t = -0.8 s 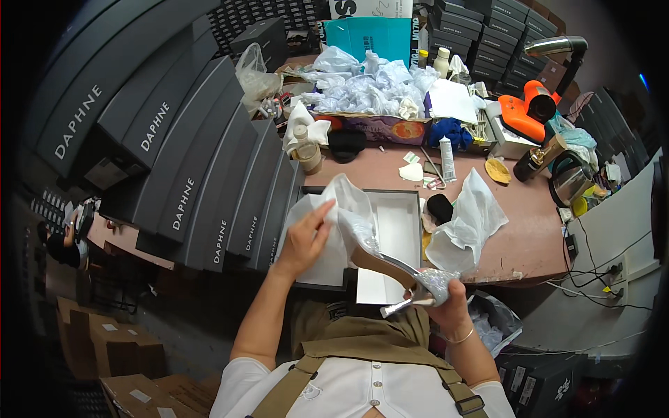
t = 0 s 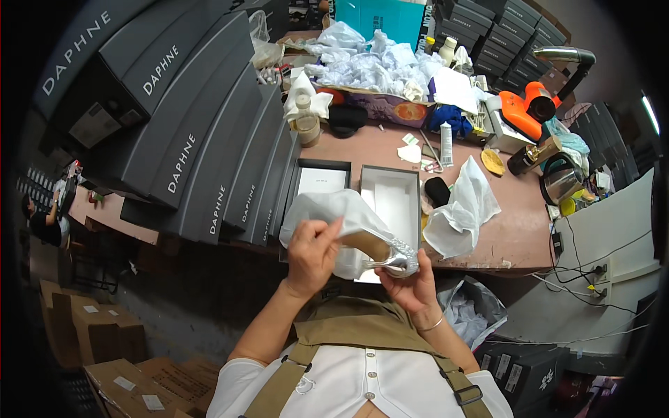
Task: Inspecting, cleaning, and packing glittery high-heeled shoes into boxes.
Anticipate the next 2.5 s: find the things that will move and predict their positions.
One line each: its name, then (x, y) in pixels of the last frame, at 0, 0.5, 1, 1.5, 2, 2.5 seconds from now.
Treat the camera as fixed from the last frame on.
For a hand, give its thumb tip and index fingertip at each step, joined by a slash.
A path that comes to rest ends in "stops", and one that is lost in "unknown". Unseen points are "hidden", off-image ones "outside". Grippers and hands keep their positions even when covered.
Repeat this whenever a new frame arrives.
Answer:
white fabric shoe bag: (332, 222) (386, 215) (342, 204) (462, 264) (484, 248) (382, 229)
white tissue paper sheet: (391, 207) (391, 207) (391, 207) (391, 207) (391, 214) (373, 137)
left hand: (335, 239)/(340, 219) (415, 329)/(435, 319) (317, 211)/(319, 199) (380, 263)/(399, 247) (397, 235)/(403, 234) (373, 151)/(366, 141)
right hand: (424, 247)/(392, 245) (409, 237)/(397, 220) (357, 249)/(361, 228) (475, 273)/(466, 258) (492, 269)/(486, 245) (380, 250)/(388, 240)

